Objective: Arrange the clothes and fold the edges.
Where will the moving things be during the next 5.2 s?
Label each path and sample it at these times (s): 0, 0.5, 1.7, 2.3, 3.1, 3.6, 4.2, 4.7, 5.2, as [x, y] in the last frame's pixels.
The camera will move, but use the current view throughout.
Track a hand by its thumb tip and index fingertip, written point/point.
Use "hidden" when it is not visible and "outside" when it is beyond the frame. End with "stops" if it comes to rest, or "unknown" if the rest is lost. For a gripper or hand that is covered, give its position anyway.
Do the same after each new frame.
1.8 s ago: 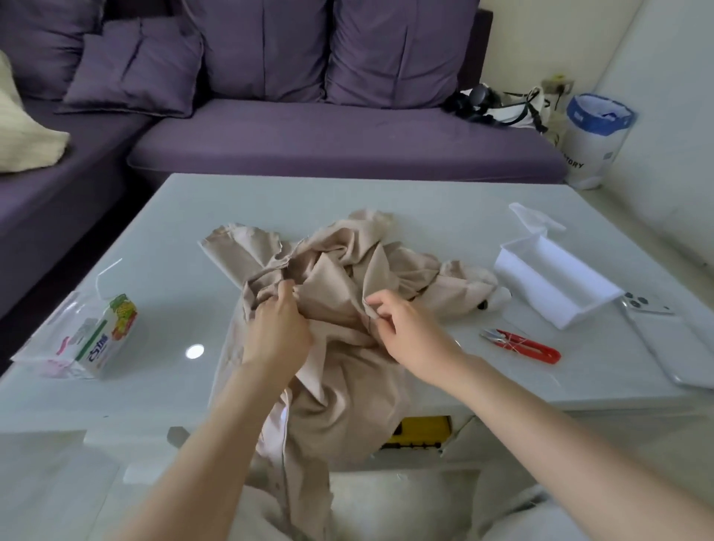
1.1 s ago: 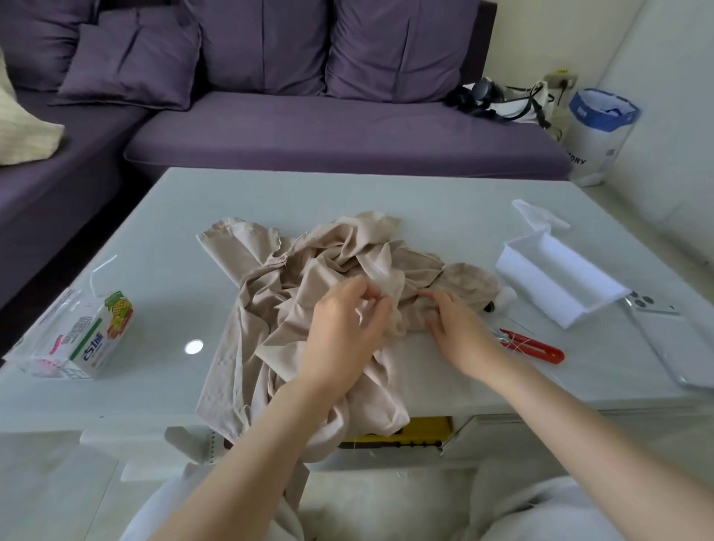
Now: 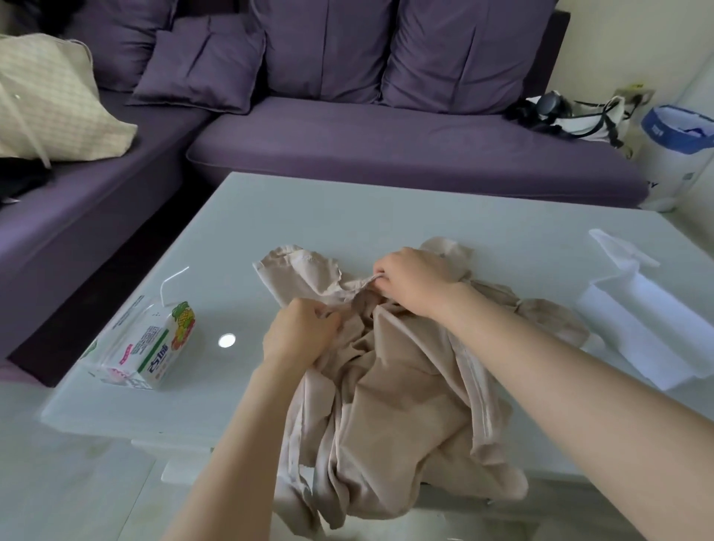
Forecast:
beige button-up shirt: [396, 368] [402, 308] [384, 279] [442, 295] [463, 290] [422, 284] [413, 150] [409, 289] [404, 294]
left hand: [333, 311]/[315, 330] [391, 90]/[412, 108] [454, 262]/[453, 267] [375, 234]/[380, 218] [467, 260]/[445, 235] [352, 209]/[361, 215] [395, 171]/[408, 145] [415, 323]/[413, 334] [405, 337]/[413, 324]
right hand: [378, 268]/[383, 279] [441, 91]/[423, 121] [451, 282]/[467, 240] [514, 240]/[516, 241] [551, 194]/[522, 204] [596, 174]/[593, 165] [625, 164]/[592, 142] [580, 315]/[567, 283] [476, 309]/[487, 294]

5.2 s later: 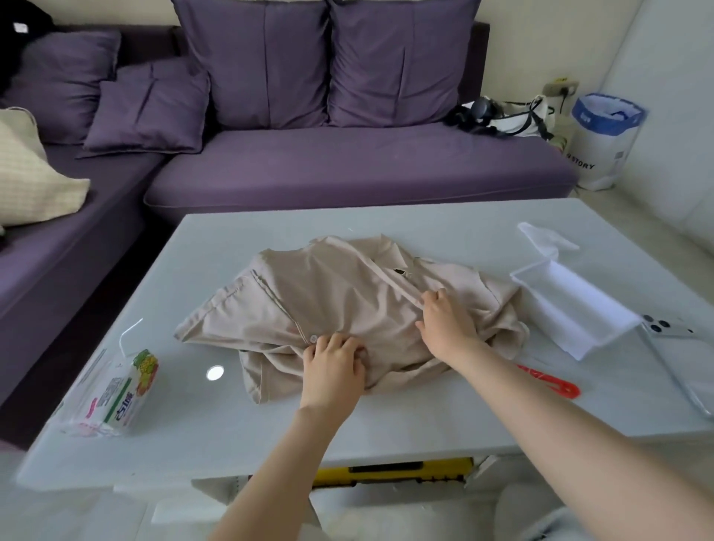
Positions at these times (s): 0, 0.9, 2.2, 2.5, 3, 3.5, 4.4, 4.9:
beige button-up shirt: [351, 310] [358, 309] [370, 323] [368, 326] [363, 324] [362, 327] [351, 322] [360, 334]
left hand: [354, 349]/[361, 337] [364, 327]/[367, 329] [435, 377]/[441, 376] [422, 383]/[415, 378] [384, 393]/[394, 386] [337, 403]/[339, 378] [369, 410]/[386, 346] [415, 393]/[422, 395]
right hand: [417, 313]/[426, 298] [445, 362]/[444, 355] [450, 399]/[442, 372] [471, 375]/[463, 376] [470, 373]/[470, 365] [444, 374]/[444, 351] [389, 405]/[396, 399] [476, 349]/[475, 336]

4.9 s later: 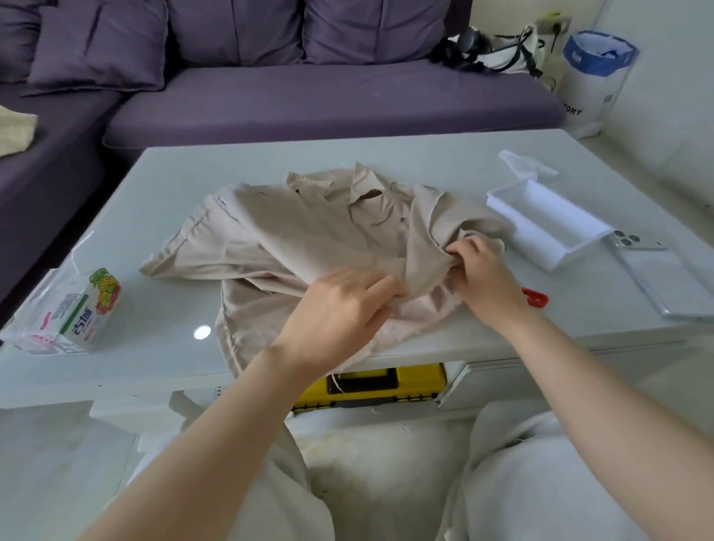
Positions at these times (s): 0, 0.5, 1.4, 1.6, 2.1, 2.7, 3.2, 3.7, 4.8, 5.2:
beige button-up shirt: [329, 245] [333, 251] [324, 241] [325, 241] [322, 247] [316, 245] [318, 248] [319, 242] [317, 255] [314, 252]
left hand: [382, 292]/[389, 294] [363, 346]/[376, 311] [327, 306]/[332, 291] [274, 291]/[294, 282] [294, 320]/[284, 298] [250, 289]/[261, 290] [281, 276]/[276, 267] [319, 317]/[316, 311] [234, 354]/[239, 355] [229, 338]/[230, 338]
right hand: [449, 263]/[448, 252] [425, 296]/[414, 274] [338, 317]/[343, 312] [353, 310]/[359, 303] [363, 309]/[360, 304] [399, 267]/[389, 267] [408, 258]/[390, 265] [364, 313]/[341, 292] [356, 308]/[339, 309] [337, 328]/[330, 325]

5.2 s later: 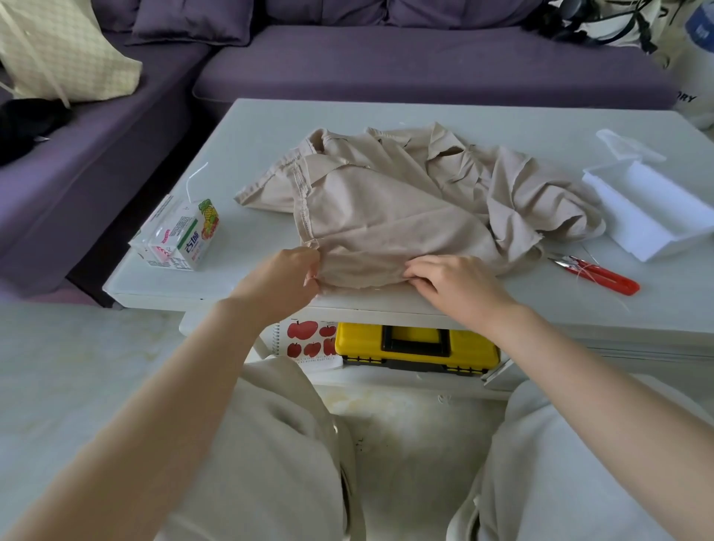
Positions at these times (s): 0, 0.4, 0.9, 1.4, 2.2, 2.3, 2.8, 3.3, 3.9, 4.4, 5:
left hand: [312, 277]/[313, 277] [296, 262]/[301, 261] [293, 282]/[304, 288] [341, 317]/[342, 286] [275, 268]/[295, 267] [273, 268]/[298, 260] [379, 280]/[378, 279] [388, 301]/[388, 261] [371, 279]/[368, 273] [366, 278]/[360, 272] [355, 264]/[352, 249]
right hand: [412, 283]/[406, 279] [424, 273]/[410, 266] [427, 278]/[417, 284] [412, 286]/[412, 289] [398, 289]/[402, 286] [394, 291]/[398, 289] [393, 279]/[390, 277] [396, 285]/[395, 282] [442, 276]/[445, 258] [460, 275]/[459, 258] [477, 259]/[484, 258]

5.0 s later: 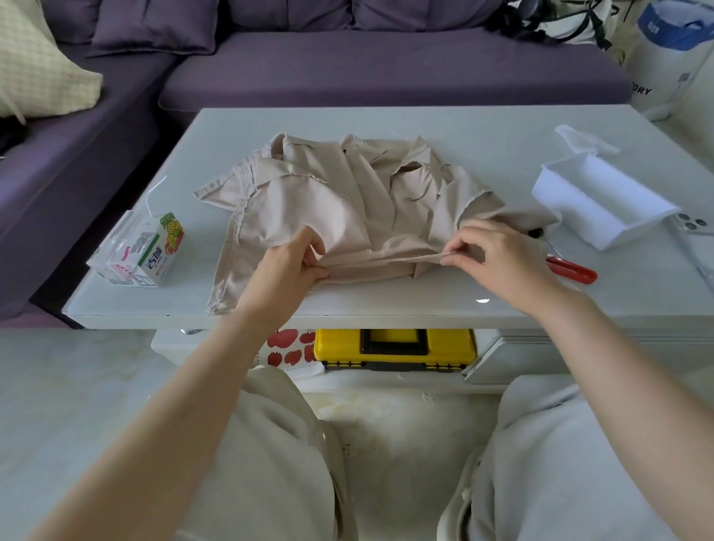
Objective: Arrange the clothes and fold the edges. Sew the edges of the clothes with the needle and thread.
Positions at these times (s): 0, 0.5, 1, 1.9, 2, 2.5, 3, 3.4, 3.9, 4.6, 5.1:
sewing needle with white thread: [547, 266] [547, 266] [547, 266] [547, 266] [547, 266] [547, 266] [547, 266] [547, 266] [547, 266] [547, 266] [560, 256]
left hand: [323, 269]/[319, 255] [333, 251]/[337, 249] [350, 252]/[356, 243] [369, 266]/[365, 267] [369, 268]/[365, 267] [363, 263]/[361, 255] [431, 264]/[419, 242] [438, 241]/[428, 243] [445, 241]/[444, 247] [465, 243]/[459, 248] [467, 242]/[460, 250]
right hand: [441, 258]/[448, 256] [465, 243]/[465, 247] [478, 232]/[485, 233] [414, 290]/[400, 258] [400, 297]/[389, 259] [419, 272]/[417, 276] [425, 268]/[413, 266] [448, 269]/[450, 265] [493, 251]/[485, 251] [569, 277]/[566, 277] [584, 246]/[577, 253]

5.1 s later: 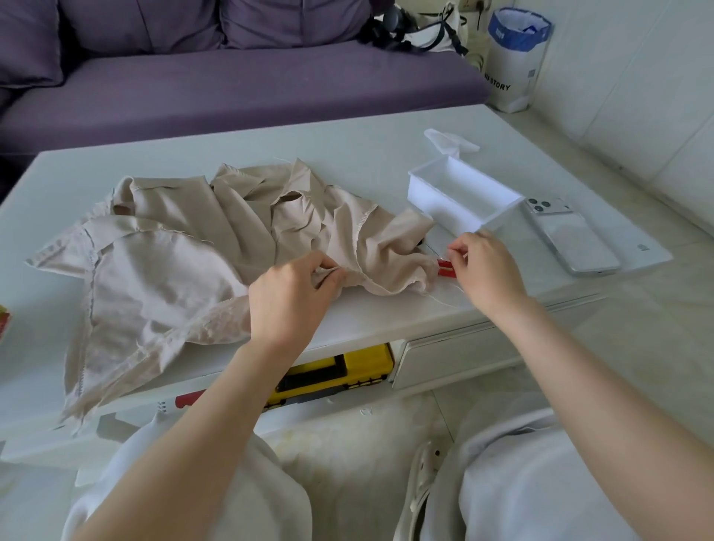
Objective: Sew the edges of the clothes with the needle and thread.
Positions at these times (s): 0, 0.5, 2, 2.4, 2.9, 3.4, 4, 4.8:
sewing needle with white thread: [444, 254] [435, 251] [371, 272] [367, 291] [368, 286] [366, 277] [363, 274] [360, 265]
left hand: [339, 266]/[335, 274] [343, 267]/[336, 275] [337, 273]/[337, 259] [344, 272]/[333, 272] [353, 275]/[345, 281] [352, 288]/[355, 286] [346, 270]/[349, 271] [350, 280]/[364, 275]
right hand: [453, 245]/[451, 252] [446, 248]/[451, 258] [382, 265]/[373, 275] [377, 296]/[367, 296] [376, 293]/[368, 291] [370, 289]/[364, 291] [365, 285]/[361, 287] [366, 284]/[362, 289]

